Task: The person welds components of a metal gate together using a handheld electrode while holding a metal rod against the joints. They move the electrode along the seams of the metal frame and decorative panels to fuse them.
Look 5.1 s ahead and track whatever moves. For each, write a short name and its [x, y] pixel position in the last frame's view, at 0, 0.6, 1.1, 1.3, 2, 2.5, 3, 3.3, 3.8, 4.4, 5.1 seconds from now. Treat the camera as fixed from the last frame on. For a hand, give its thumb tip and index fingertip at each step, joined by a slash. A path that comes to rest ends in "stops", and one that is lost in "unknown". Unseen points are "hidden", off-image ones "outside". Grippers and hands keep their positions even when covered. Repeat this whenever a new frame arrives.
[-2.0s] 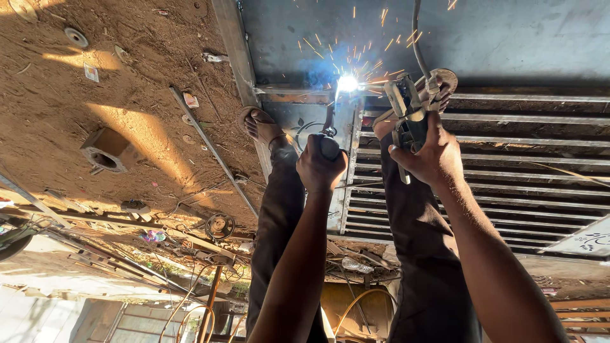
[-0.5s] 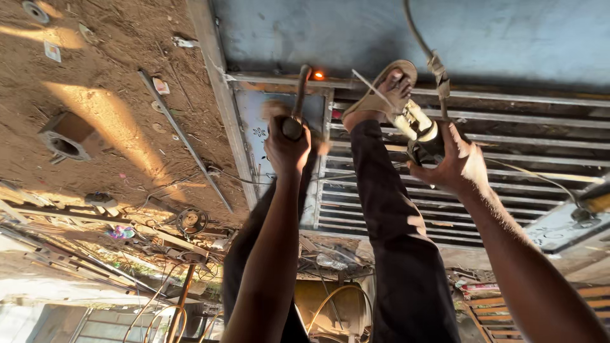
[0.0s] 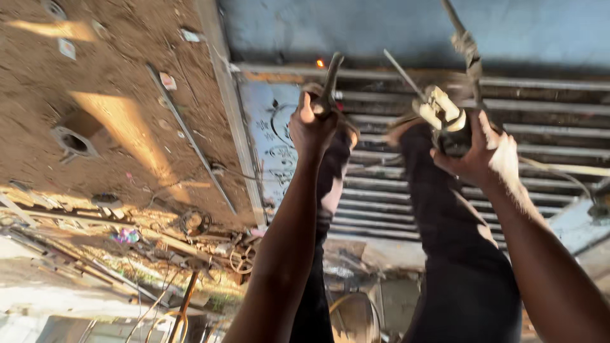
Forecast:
metal rod with rounded handle: [329, 84] [345, 86] [348, 89] [349, 88] [348, 91] [348, 92] [349, 92] [348, 91] [349, 91] [393, 93] [401, 91]
welding electrode holder with cable: [445, 119] [444, 110] [424, 103] [429, 99] [432, 95] [431, 92] [429, 92] [426, 93] [435, 95] [534, 123] [483, 101]
left hand: [331, 113]/[315, 102] [356, 119]/[342, 98] [358, 119]/[343, 112] [358, 119]/[343, 111] [360, 122]/[341, 112] [361, 121]/[341, 115] [361, 124]/[342, 117] [359, 123]/[344, 116] [359, 122]/[347, 117] [393, 124]/[381, 115] [414, 125]/[397, 115]
right hand: [434, 156]/[462, 120] [429, 135]/[460, 102] [409, 133]/[431, 104] [413, 133]/[435, 105] [416, 125]/[438, 98] [416, 124]/[437, 97] [415, 124]/[436, 96] [411, 125]/[434, 97] [414, 133]/[437, 102] [516, 153]/[560, 109] [464, 136]/[490, 103]

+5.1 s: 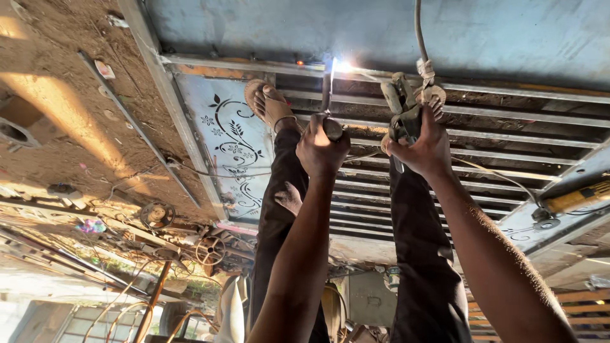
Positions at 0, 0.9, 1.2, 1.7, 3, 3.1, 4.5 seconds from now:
metal rod with rounded handle: [327, 98] [329, 101] [328, 102] [328, 101] [332, 101] [335, 104] [377, 101]
welding electrode holder with cable: [403, 110] [401, 112] [400, 113] [398, 110] [430, 130] [450, 135] [439, 116]
left hand: [341, 131]/[324, 121] [341, 132]/[325, 125] [340, 132]/[325, 125] [341, 131]/[326, 125] [342, 133]/[329, 125] [345, 137]/[334, 127] [388, 136]/[376, 126]
right hand: [388, 142]/[410, 112] [387, 141]/[416, 102] [387, 142]/[419, 98] [385, 140]/[417, 95] [417, 154]/[448, 127] [434, 153]/[465, 132] [425, 148]/[456, 108]

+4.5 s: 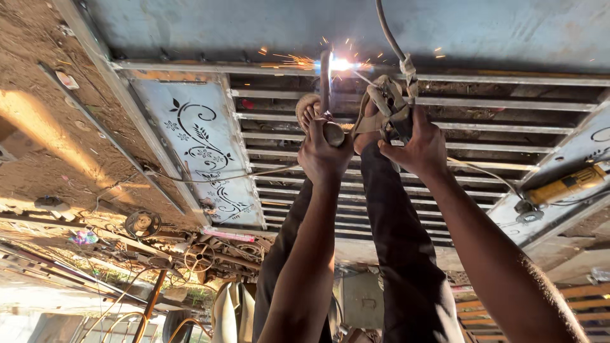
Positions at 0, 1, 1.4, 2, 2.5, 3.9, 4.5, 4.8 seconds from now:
metal rod with rounded handle: [326, 97] [327, 96] [327, 96] [325, 96] [327, 92] [430, 88] stops
welding electrode holder with cable: [392, 110] [378, 122] [378, 122] [382, 115] [419, 128] [478, 100] [472, 114] [461, 118]
left hand: [341, 132]/[326, 123] [345, 130]/[325, 119] [343, 133]/[326, 123] [340, 132]/[326, 123] [339, 126]/[324, 117] [429, 117]/[413, 102] [432, 126]/[421, 115] [439, 126]/[427, 116]
right hand: [381, 143]/[409, 101] [373, 152]/[394, 114] [373, 150]/[393, 110] [375, 145]/[397, 108] [409, 153]/[433, 119] [469, 134]/[488, 100] [467, 144]/[488, 111] [457, 148]/[480, 121]

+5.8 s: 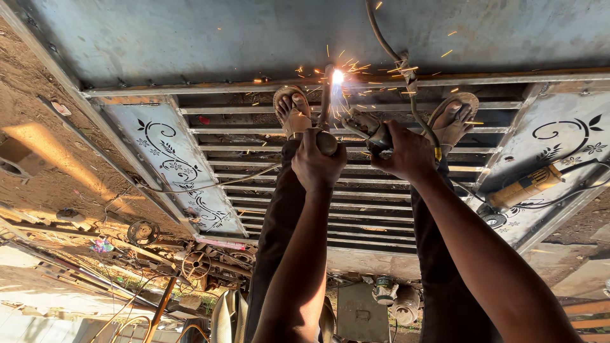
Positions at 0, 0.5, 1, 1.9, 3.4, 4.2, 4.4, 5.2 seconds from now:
metal rod with rounded handle: [326, 110] [324, 110] [324, 111] [325, 110] [296, 112] [274, 142] [316, 119] [390, 121]
welding electrode holder with cable: [370, 131] [368, 128] [366, 128] [374, 133] hidden hidden hidden [499, 163]
left hand: [337, 141]/[321, 135] [336, 140]/[322, 132] [335, 142]/[322, 134] [334, 143]/[321, 134] [306, 135]/[291, 127] [287, 161]/[272, 153] [322, 147]/[304, 135] [395, 150]/[377, 130]
right hand: [372, 156]/[386, 124] [369, 156]/[387, 130] [368, 154]/[382, 122] [373, 157]/[388, 130] [562, 183]/[594, 139] outside outside [488, 189]/[515, 150]

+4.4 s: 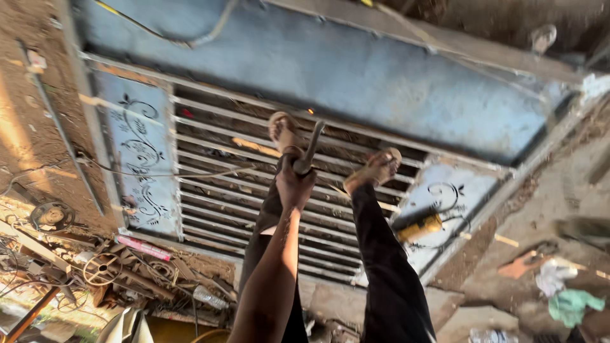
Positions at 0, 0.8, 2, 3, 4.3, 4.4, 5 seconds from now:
metal rod with rounded handle: [311, 148] [363, 162] [368, 153] [362, 155] stops
welding electrode holder with cable: hidden [431, 207] [389, 189] [383, 182] [382, 178] [381, 179] [404, 190]
left hand: [311, 170]/[298, 158] [363, 184]/[353, 167] [369, 177]/[360, 165] [366, 178]/[357, 167] [368, 177]/[358, 167] [370, 178]/[358, 167] [361, 174]/[356, 168]
right hand: [552, 253]/[576, 224] [423, 224]/[442, 199] [386, 205]/[399, 188] [383, 202]/[394, 179] [381, 198]/[393, 176] [381, 197]/[392, 175] [402, 208]/[413, 180]

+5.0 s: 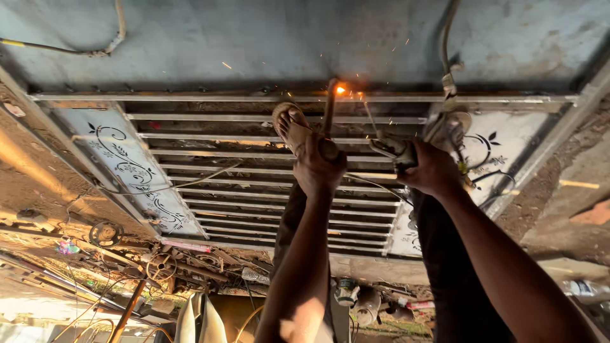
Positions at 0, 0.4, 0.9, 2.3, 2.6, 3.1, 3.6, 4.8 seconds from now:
metal rod with rounded handle: [328, 119] [375, 116] [384, 117] [387, 115] [385, 116] [384, 118] [384, 116] [404, 107]
welding electrode holder with cable: [396, 152] [485, 153] [435, 137] [436, 121] [435, 115] [438, 112] [438, 111] [510, 112]
left hand: [332, 146]/[323, 139] [377, 154]/[366, 143] [387, 146]/[377, 139] [394, 153]/[383, 142] [391, 153]/[382, 143] [393, 154]/[381, 144] [394, 153]/[382, 144] [401, 140]/[394, 132]
right hand: [396, 175]/[406, 138] [480, 183]/[505, 147] [433, 166]/[450, 137] [428, 154]/[446, 120] [429, 149]/[447, 119] [428, 146]/[448, 116] [429, 143]/[447, 107] [491, 149]/[509, 124]

